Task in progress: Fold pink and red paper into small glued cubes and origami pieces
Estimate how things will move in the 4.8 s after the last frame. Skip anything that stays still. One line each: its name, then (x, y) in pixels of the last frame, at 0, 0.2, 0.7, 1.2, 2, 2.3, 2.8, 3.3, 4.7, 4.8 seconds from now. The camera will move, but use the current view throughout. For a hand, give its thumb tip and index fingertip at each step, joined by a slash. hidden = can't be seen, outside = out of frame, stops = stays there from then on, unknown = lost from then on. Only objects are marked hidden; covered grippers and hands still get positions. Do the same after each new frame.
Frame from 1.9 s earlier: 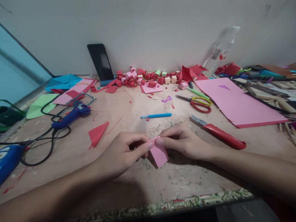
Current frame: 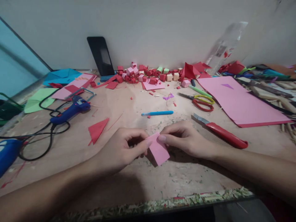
small folded pink paper: (158, 149) (158, 148) (160, 143) (161, 148) (154, 139) (152, 140) (150, 137) (150, 132) stops
left hand: (154, 141)/(152, 154) (155, 140)/(152, 153) (155, 141)/(151, 153) (158, 147)/(152, 158) (149, 135)/(144, 150) (147, 133)/(144, 148) (143, 130)/(139, 145) (154, 136)/(149, 147) (149, 133)/(143, 149) (149, 132)/(145, 148)
right hand: (155, 138)/(167, 151) (155, 140)/(165, 152) (155, 140)/(164, 151) (154, 146)/(165, 156) (155, 137)/(161, 151) (153, 138)/(157, 150) (156, 137)/(156, 144) (156, 137)/(152, 145) (159, 132)/(158, 148) (160, 133)/(156, 147)

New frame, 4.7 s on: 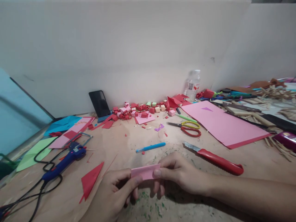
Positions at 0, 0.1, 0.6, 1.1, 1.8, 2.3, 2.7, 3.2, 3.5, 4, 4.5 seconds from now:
small folded pink paper: (146, 173) (145, 172) (147, 173) (147, 172) (149, 178) (147, 178) (151, 170) (152, 167) (151, 166) (154, 176) (151, 173)
left hand: (144, 175)/(141, 196) (144, 174)/(142, 194) (143, 174)/(140, 197) (145, 186)/(144, 166) (141, 174)/(146, 171) (138, 166)/(136, 188) (138, 170)/(135, 160) (144, 178)/(146, 177) (144, 183)/(147, 177) (139, 183)/(149, 187) (144, 174)/(139, 166)
right hand: (150, 175)/(155, 193) (151, 176)/(153, 192) (149, 171)/(153, 191) (148, 167)/(153, 186) (149, 174)/(146, 167) (147, 178)/(148, 181) (146, 172)/(149, 176) (149, 166)/(150, 171) (149, 163)/(146, 171) (151, 179)/(153, 181) (147, 175)/(153, 170)

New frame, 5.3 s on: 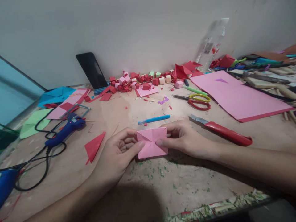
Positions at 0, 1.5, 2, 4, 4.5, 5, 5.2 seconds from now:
small folded pink paper: (152, 142) (155, 142) (155, 148) (159, 154) (159, 154) (159, 153) (157, 146)
left hand: (148, 142)/(146, 140) (150, 144)/(152, 149) (152, 145)/(152, 155) unknown
right hand: (152, 147)/(157, 148) (150, 148)/(154, 152) (151, 146)/(161, 157) unknown

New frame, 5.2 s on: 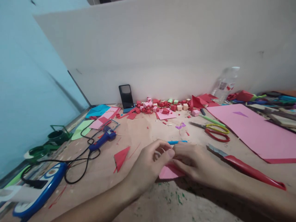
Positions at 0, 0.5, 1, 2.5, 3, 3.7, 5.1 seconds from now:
small folded pink paper: (170, 171) (171, 155) (166, 151) (168, 156) (168, 155) (165, 149) (170, 156)
left hand: (176, 153)/(175, 153) (172, 160)/(168, 153) (166, 151)/(162, 149) (165, 154)/(165, 163) (161, 147)/(161, 161) (159, 144)/(159, 156) (164, 156)/(160, 154)
right hand: (171, 160)/(170, 169) (166, 147)/(167, 153) (168, 152)/(164, 144) (163, 154)/(164, 161) (163, 152)/(161, 155) (166, 147)/(169, 159) (169, 150)/(168, 150)

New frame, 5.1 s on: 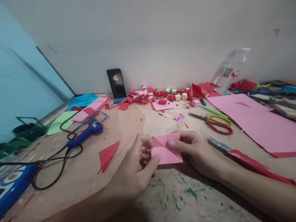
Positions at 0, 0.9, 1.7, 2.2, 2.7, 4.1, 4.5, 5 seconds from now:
small folded pink paper: (166, 149) (174, 149) (174, 149) (170, 144) (160, 132) (161, 135) (161, 136) (160, 133)
left hand: (159, 154)/(154, 151) (167, 168)/(170, 158) (160, 159)/(169, 157) (161, 151)/(162, 160) (155, 141)/(151, 143) (154, 142)/(151, 146) (154, 142)/(151, 146) (154, 142)/(153, 143)
right hand: (166, 148)/(165, 146) (168, 148)/(169, 160) (167, 152)/(171, 158) (165, 147)/(164, 146) (168, 145)/(171, 139) (164, 146)/(168, 144) (164, 143)/(169, 144) (170, 138)/(170, 139)

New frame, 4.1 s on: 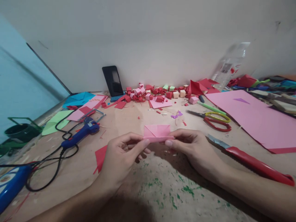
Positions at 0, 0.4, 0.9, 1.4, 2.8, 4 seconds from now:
small folded pink paper: (158, 133) (157, 134) (156, 131) (156, 134) (160, 139) (162, 151)
left hand: (151, 141)/(148, 145) (150, 141)/(148, 145) (151, 141)/(149, 142) (150, 141)/(144, 140) (159, 145)/(158, 154) (160, 153)/(163, 157)
right hand: (161, 145)/(165, 142) (161, 142)/(165, 143) (167, 136)/(167, 137) (166, 143)/(171, 133) (160, 143)/(165, 152) (158, 157)/(153, 166)

